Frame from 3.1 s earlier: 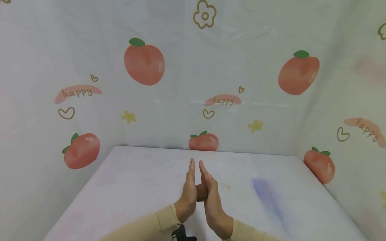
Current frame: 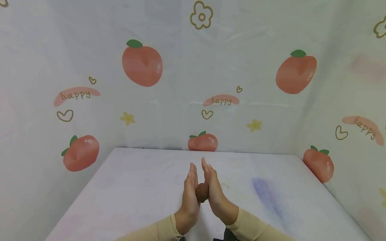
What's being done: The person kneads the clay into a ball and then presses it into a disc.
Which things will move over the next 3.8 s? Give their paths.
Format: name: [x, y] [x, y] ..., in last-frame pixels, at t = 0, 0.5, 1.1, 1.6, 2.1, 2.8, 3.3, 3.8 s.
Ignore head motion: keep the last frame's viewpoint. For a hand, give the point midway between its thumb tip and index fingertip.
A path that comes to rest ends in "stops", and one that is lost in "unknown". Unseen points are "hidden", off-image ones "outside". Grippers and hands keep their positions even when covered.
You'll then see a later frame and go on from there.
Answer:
brown clay ball: [202, 192] [199, 192] [203, 192] [209, 190] [210, 192] [210, 197] [206, 193] [203, 195]
right hand: [203, 162] [201, 165] [208, 161] [218, 149] [220, 150] [216, 156] [214, 154] [203, 167]

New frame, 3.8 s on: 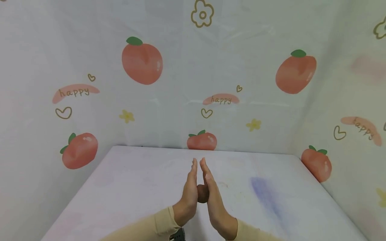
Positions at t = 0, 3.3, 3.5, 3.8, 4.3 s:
left hand: [193, 161] [202, 172] [197, 169] stops

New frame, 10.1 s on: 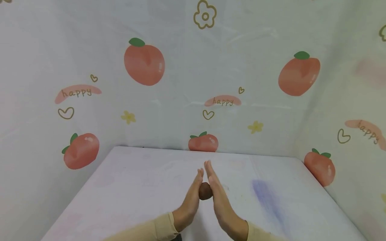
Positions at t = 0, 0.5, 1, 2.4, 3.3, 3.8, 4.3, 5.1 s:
brown clay ball: [206, 191] [196, 196] [201, 199] [200, 197] [212, 191] [209, 196] [197, 192] [213, 195]
right hand: [206, 168] [199, 182] [206, 180] [200, 175] [212, 164] [205, 167] [200, 177] [209, 167]

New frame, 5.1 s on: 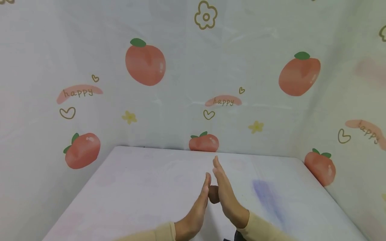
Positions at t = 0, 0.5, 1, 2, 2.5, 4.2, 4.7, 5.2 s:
brown clay ball: [213, 194] [206, 197] [201, 197] [205, 197] [209, 194] [210, 198] [203, 197] [201, 193]
left hand: [204, 177] [201, 172] [199, 172] [196, 167] [203, 173] [203, 176] [199, 172] [198, 168]
right hand: [210, 166] [205, 172] [200, 176] [206, 176] [210, 166] [209, 170] [204, 179] [200, 185]

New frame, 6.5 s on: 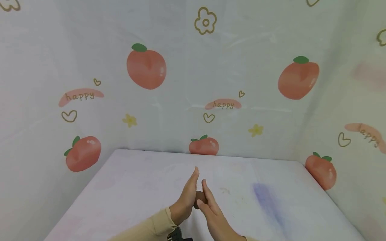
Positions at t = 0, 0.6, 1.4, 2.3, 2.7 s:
brown clay ball: [199, 199] [199, 199] [209, 195] [206, 194] [215, 198]
left hand: [197, 171] [196, 173] [200, 177] [198, 170] [209, 183]
right hand: [201, 186] [201, 184] [208, 171] [207, 177] [212, 173]

